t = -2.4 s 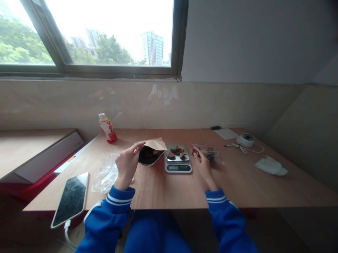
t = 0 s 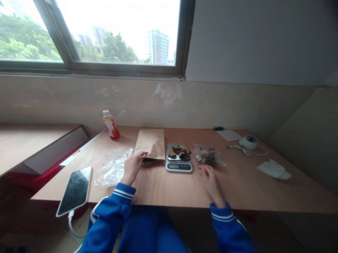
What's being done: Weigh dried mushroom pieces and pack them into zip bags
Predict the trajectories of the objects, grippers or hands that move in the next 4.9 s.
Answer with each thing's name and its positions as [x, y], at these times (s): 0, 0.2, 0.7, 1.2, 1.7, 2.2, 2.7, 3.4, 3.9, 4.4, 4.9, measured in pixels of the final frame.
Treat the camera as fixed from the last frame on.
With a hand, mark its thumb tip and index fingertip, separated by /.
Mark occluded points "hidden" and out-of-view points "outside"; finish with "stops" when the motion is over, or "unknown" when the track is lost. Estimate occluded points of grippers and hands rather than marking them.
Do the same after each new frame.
clear zip bag with red seal: hidden hidden [122, 166] [166, 163] [156, 164] [164, 171] [169, 170] [169, 174] [160, 174] stops
handful of dark dried mushroom pieces: [180, 153] [180, 153] [180, 153] [180, 153] [180, 152] [189, 150] [183, 164] [168, 171] [159, 173] stops
few tan dried mushroom pieces: hidden hidden hidden hidden hidden [178, 149] [178, 149] [178, 149] [176, 152] [183, 143] [159, 165]
left hand: [144, 155]/[147, 153] [136, 161]/[141, 154] [123, 164]/[125, 163] [166, 161]/[170, 157] [149, 157]/[146, 148] [156, 160]/[158, 156] [161, 161]/[162, 152] [154, 165]/[156, 156] [144, 166]/[146, 158] stops
right hand: [202, 167]/[198, 168] [202, 167]/[198, 168] [203, 167]/[199, 168] [176, 163]/[175, 163] [181, 155]/[182, 147] [188, 150]/[185, 149] [177, 163]/[176, 164] [180, 144]/[173, 144] [173, 153]/[173, 150] [182, 145]/[181, 141] [162, 158]/[159, 145]

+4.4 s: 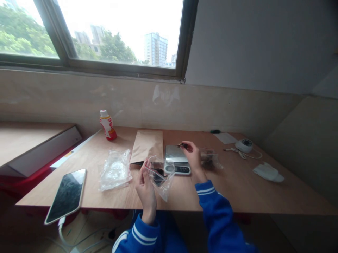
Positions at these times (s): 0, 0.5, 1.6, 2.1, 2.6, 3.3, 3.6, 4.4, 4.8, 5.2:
clear zip bag with red seal: [161, 177] [161, 177] [171, 161] [174, 162] [176, 175] [183, 180] [185, 181] [183, 181] [180, 182] [180, 185]
handful of dark dried mushroom pieces: [158, 177] [160, 176] [168, 169] [169, 167] [175, 179] [181, 182] [182, 183] [181, 183] [176, 185] [178, 187]
few tan dried mushroom pieces: [182, 145] [159, 168] [162, 159] [164, 166] hidden hidden hidden hidden hidden hidden
left hand: [145, 168]/[146, 160] [143, 168]/[145, 160] [163, 168]/[165, 157] [170, 177]/[163, 155] [168, 174]/[170, 166] [163, 167]/[167, 162] [165, 169]/[164, 169] [161, 172]/[159, 172] [160, 171]/[159, 176] [160, 174]/[158, 175]
right hand: [181, 147]/[181, 143] [163, 161]/[159, 148] [194, 154]/[191, 153] [194, 158]/[188, 156] [195, 161]/[194, 164] [202, 167]/[201, 167] [209, 169]/[205, 168] [209, 171]/[205, 172] [200, 172]/[197, 171] [201, 173]/[200, 173]

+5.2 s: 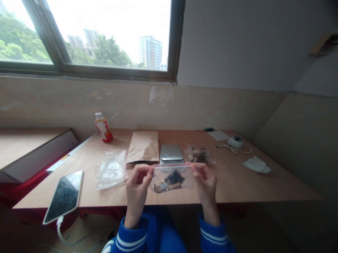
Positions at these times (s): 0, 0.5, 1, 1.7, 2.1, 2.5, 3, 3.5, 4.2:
left hand: [153, 170]/[151, 170] [156, 169]/[154, 173] [157, 169]/[156, 169] [162, 172]/[161, 172] [162, 174]/[163, 170] [162, 174]/[161, 173] [165, 175]/[168, 177] [168, 171]/[167, 172] [158, 161]/[169, 170]
right hand: [191, 166]/[190, 167] [185, 165]/[183, 163] [186, 167]/[185, 168] [181, 168]/[179, 169] [177, 170]/[174, 167] [174, 171]/[172, 171] [172, 175]/[169, 173] [172, 168]/[171, 170] [180, 164]/[179, 167]

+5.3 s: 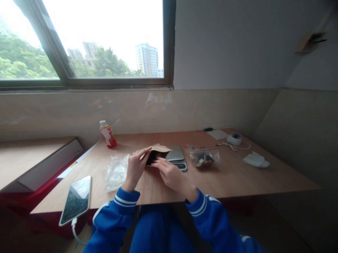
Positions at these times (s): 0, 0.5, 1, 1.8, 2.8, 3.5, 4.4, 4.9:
handful of brown and pale dried mushroom pieces: hidden hidden hidden [156, 164] [174, 151] [172, 153] [170, 149] [170, 149]
left hand: [150, 152]/[152, 148] [154, 161]/[156, 154] [151, 156]/[153, 151] [153, 156]/[155, 152] [146, 145]/[147, 143] [146, 148]/[148, 145] [149, 160]/[152, 155] [148, 157]/[150, 152]

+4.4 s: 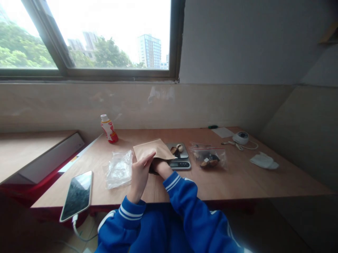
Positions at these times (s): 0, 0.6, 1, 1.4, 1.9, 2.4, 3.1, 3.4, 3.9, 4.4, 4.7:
curled dried mushroom piece: hidden hidden [163, 154] [170, 152] [185, 150] [185, 152] hidden hidden hidden [186, 152] [186, 152]
left hand: [152, 158]/[155, 153] [150, 154]/[153, 149] [153, 149]/[155, 145] [153, 146]/[154, 142] [152, 143]/[154, 140] [150, 144]/[152, 141] [150, 145]/[152, 141] [149, 145]/[151, 141] [150, 146]/[152, 142] [151, 151]/[153, 147] [149, 153]/[151, 148]
right hand: [146, 156]/[142, 155] [157, 161]/[150, 161] [168, 155]/[163, 153] [173, 153]/[174, 150] [188, 149]/[189, 148] [186, 149]/[189, 150] [169, 144]/[168, 144] [175, 147]/[173, 144] [185, 150]/[182, 147] [152, 158]/[147, 155] [153, 157]/[149, 158]

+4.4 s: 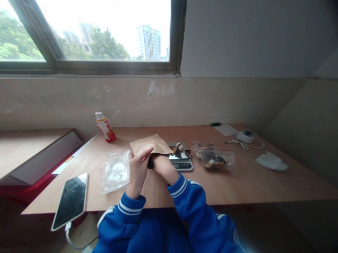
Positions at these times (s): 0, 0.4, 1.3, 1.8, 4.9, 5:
left hand: [150, 153]/[152, 148] [147, 155]/[150, 149] [153, 158]/[154, 152] [153, 160]/[154, 155] [151, 160]/[153, 154] [150, 159]/[152, 153]

